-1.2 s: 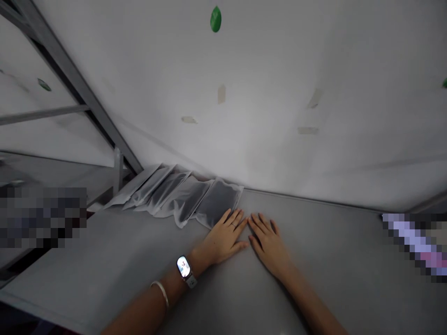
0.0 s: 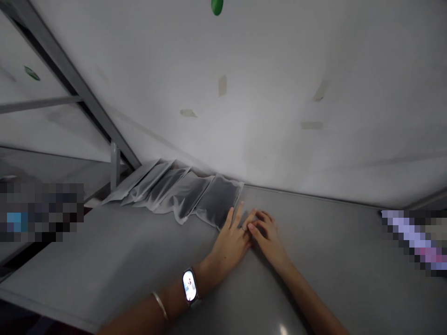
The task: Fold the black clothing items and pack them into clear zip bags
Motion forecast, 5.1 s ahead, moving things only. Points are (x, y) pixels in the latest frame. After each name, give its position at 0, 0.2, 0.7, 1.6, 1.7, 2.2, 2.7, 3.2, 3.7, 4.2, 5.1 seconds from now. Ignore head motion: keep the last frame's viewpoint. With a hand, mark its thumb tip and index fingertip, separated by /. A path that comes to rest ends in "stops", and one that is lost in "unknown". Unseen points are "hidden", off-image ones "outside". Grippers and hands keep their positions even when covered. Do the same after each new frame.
clear zip bag: (219, 199) (219, 199) (219, 199) (220, 197) (221, 196) (250, 207) (254, 206) (259, 205) (259, 204) (261, 207) (256, 216)
left hand: (255, 242)/(264, 223) (260, 249)/(266, 226) (261, 249)/(266, 226) (225, 220)/(228, 215) (225, 220)/(228, 217) (244, 238)/(247, 237) (244, 234)/(248, 233) (246, 231)/(246, 228) (244, 230)/(250, 231) (232, 216)/(238, 220) (251, 247)/(258, 246)
right hand: (250, 224)/(246, 228) (247, 226)/(245, 228) (245, 231)/(243, 228) (256, 226)/(253, 224) (256, 228)/(253, 225) (268, 223)/(265, 216) (258, 226)/(254, 225) (268, 221)/(262, 224) (259, 226)/(254, 228) (292, 210)/(291, 212) (269, 226)/(258, 212)

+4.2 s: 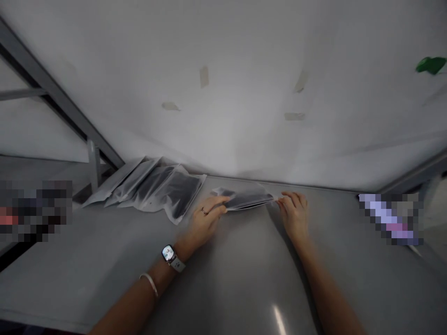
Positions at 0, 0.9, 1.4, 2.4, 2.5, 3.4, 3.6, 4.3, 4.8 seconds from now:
clear zip bag: (248, 198) (242, 208) (244, 218) (237, 213) (235, 211) (231, 204) (229, 204) (226, 202) (220, 198)
black balaclava: hidden (257, 218) (256, 221) (263, 229) (258, 226) (247, 219) (249, 217) (283, 218) (258, 221)
left hand: (220, 210)/(226, 213) (240, 238)/(247, 236) (217, 223)/(245, 208) (212, 215)/(234, 201) (212, 213)/(233, 200) (219, 216)/(237, 202) (220, 216)/(236, 202) (239, 230)/(230, 202) (238, 225)/(226, 199)
right hand: (278, 200)/(277, 202) (257, 217)/(247, 204) (255, 221)/(247, 209) (272, 225)/(260, 218) (271, 224)/(254, 214) (252, 233)/(240, 214) (263, 227)/(248, 216) (294, 240)/(285, 221) (285, 233)/(265, 211)

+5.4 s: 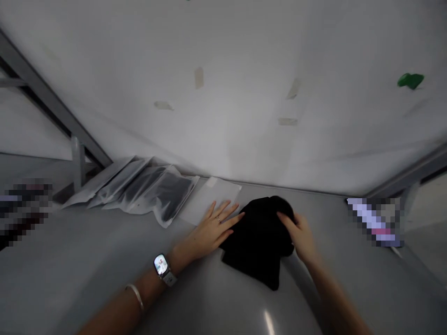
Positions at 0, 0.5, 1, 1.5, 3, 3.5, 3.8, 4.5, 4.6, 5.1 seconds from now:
black balaclava: (258, 239) (255, 255) (292, 259) (276, 248) (305, 235) (296, 229) stops
clear zip bag: (172, 195) (172, 195) (172, 195) (172, 195) (172, 195) (172, 195) (170, 193) (219, 193) (225, 200) (236, 208)
left hand: (231, 230)/(244, 215) (231, 237)/(244, 230) (257, 310)/(264, 280) (247, 263)/(260, 260) (244, 209)/(249, 199) (220, 199)/(225, 187) (183, 194)/(187, 181) (215, 201)/(223, 186) (226, 212)/(238, 198) (238, 224)/(252, 217)
right hand: (277, 212)/(273, 216) (279, 237)/(279, 207) (301, 209)/(303, 210) (273, 273)/(264, 234) (277, 210)/(277, 197) (270, 214)/(269, 198) (270, 215)/(269, 199) (270, 215)/(272, 197) (269, 215)/(271, 196) (261, 219)/(250, 206)

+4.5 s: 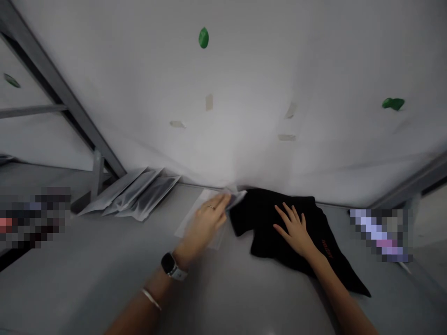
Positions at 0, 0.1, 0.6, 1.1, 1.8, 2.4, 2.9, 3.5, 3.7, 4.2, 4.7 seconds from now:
clear zip bag: (225, 202) (231, 209) (240, 216) (254, 214) (263, 217) (259, 216) (260, 213) (257, 218) (261, 221) (254, 229) (217, 212)
black balaclava: hidden hidden hidden hidden hidden hidden (257, 213) (264, 232) (266, 236) (267, 233) (291, 214)
left hand: (221, 210)/(229, 195) (231, 220)/(243, 207) (243, 232)/(256, 225) (239, 222)/(241, 221) (242, 230)/(251, 230) (233, 211)/(235, 215) (227, 206)/(228, 209) (240, 224)/(245, 227) (246, 231)/(248, 224) (225, 211)/(223, 227) (199, 191)/(197, 203)
right hand: (274, 224)/(275, 207) (273, 225)/(274, 206) (265, 228)/(254, 215) (270, 225)/(268, 212) (269, 232)/(263, 232) (285, 223)/(281, 225) (289, 222)/(286, 221) (266, 238)/(267, 218) (273, 236)/(266, 220) (261, 247)/(260, 225) (286, 220)/(287, 209)

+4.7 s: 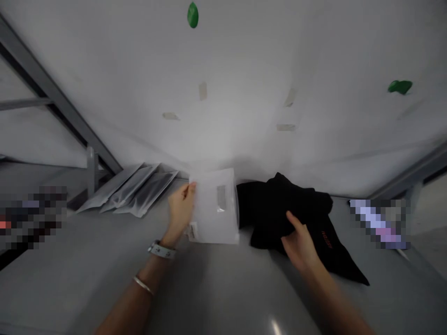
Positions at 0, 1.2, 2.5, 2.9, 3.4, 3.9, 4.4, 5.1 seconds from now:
clear zip bag: (214, 207) (205, 208) (200, 203) stops
black balaclava: (290, 207) (260, 219) (255, 212) (257, 214) (257, 215) (251, 216) (313, 246) (291, 226)
left hand: (195, 186)/(195, 198) (187, 203)/(193, 207) (217, 206)/(219, 185) (196, 200)/(208, 196) (193, 191)/(198, 188) (192, 178)/(196, 177) (226, 168)/(223, 179) (237, 199)/(240, 190)
right hand: (285, 212)/(286, 201) (273, 233)/(258, 217) (302, 223)/(283, 222) (278, 244)/(271, 226) (294, 218)/(289, 220) (289, 217)/(285, 217) (389, 184)/(386, 184) (277, 213)/(278, 200)

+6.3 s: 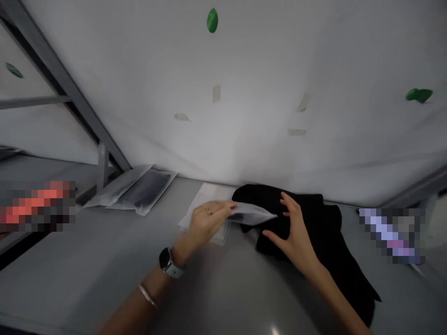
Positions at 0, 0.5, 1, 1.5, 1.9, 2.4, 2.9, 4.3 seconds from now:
clear zip bag: (248, 214) (251, 218) (258, 231) (254, 218) (253, 215) (251, 224) (252, 229) (254, 244)
black balaclava: hidden hidden hidden hidden hidden (252, 229) (264, 243) (322, 212)
left hand: (229, 212)/(235, 212) (229, 208)/(231, 212) (256, 243)/(264, 249) (228, 203)/(229, 206) (224, 200)/(224, 201) (235, 211)/(236, 212) (250, 238)/(260, 239) (239, 222)/(229, 232)
right hand: (269, 226)/(281, 197) (282, 223)/(277, 222) (268, 250)/(263, 253) (285, 221)/(284, 221) (289, 220)/(287, 218) (279, 235)/(268, 232) (257, 248)/(261, 228) (300, 218)/(288, 214)

